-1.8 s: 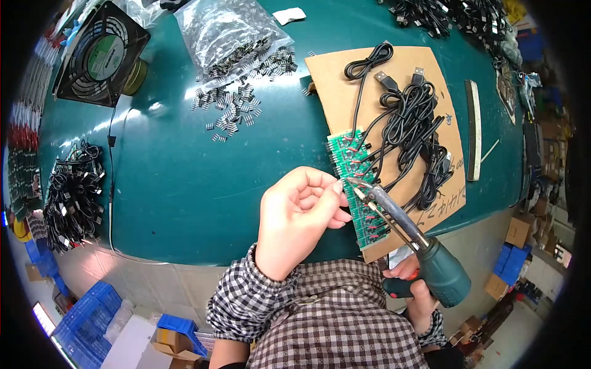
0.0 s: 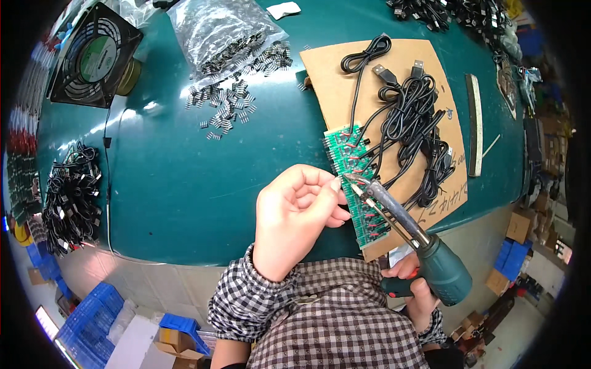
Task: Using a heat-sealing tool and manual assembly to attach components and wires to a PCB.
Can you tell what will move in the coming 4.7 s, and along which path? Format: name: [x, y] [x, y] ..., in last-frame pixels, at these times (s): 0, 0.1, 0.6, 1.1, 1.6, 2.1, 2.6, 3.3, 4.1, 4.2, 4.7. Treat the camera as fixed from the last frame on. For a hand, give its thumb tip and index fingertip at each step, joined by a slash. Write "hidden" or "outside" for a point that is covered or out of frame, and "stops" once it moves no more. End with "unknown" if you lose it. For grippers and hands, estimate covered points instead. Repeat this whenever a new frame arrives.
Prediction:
green soldering gun: [434, 256] [433, 255] [432, 260] [438, 259] [463, 242] [465, 233] [464, 234] [461, 239] [447, 218] stops
small black pin header connector: hidden hidden hidden hidden hidden hidden [241, 128] [265, 151] [383, 242] [385, 240] [385, 250]
right hand: [420, 281]/[403, 270] [418, 281]/[401, 271] [416, 283]/[402, 274] [422, 285]/[406, 273] [455, 271]/[432, 250] [456, 261]/[436, 233] [458, 263]/[434, 236] [452, 271]/[429, 241] [385, 246]/[403, 221] [384, 243]/[399, 228] [386, 250]/[404, 233]

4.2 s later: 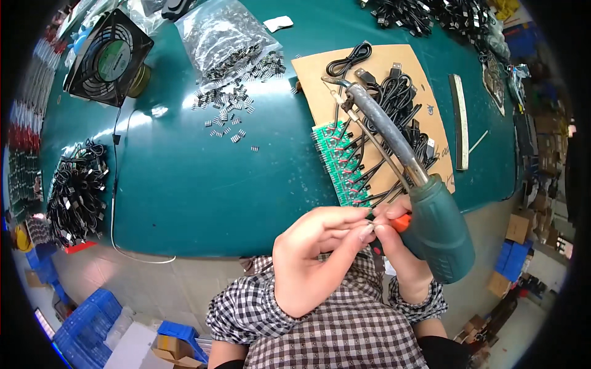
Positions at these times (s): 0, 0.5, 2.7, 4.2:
green soldering gun: [431, 201] [433, 202] [428, 249] [428, 250]
small black pin header connector: [372, 222] [372, 232] [335, 180] [334, 180]
left hand: [360, 232]/[361, 212] [361, 250]/[363, 231] [329, 184]/[330, 185] [329, 185]/[329, 185]
right hand: [372, 226]/[385, 211] [374, 233]/[390, 216] [413, 275]/[397, 265] [413, 276]/[400, 260]

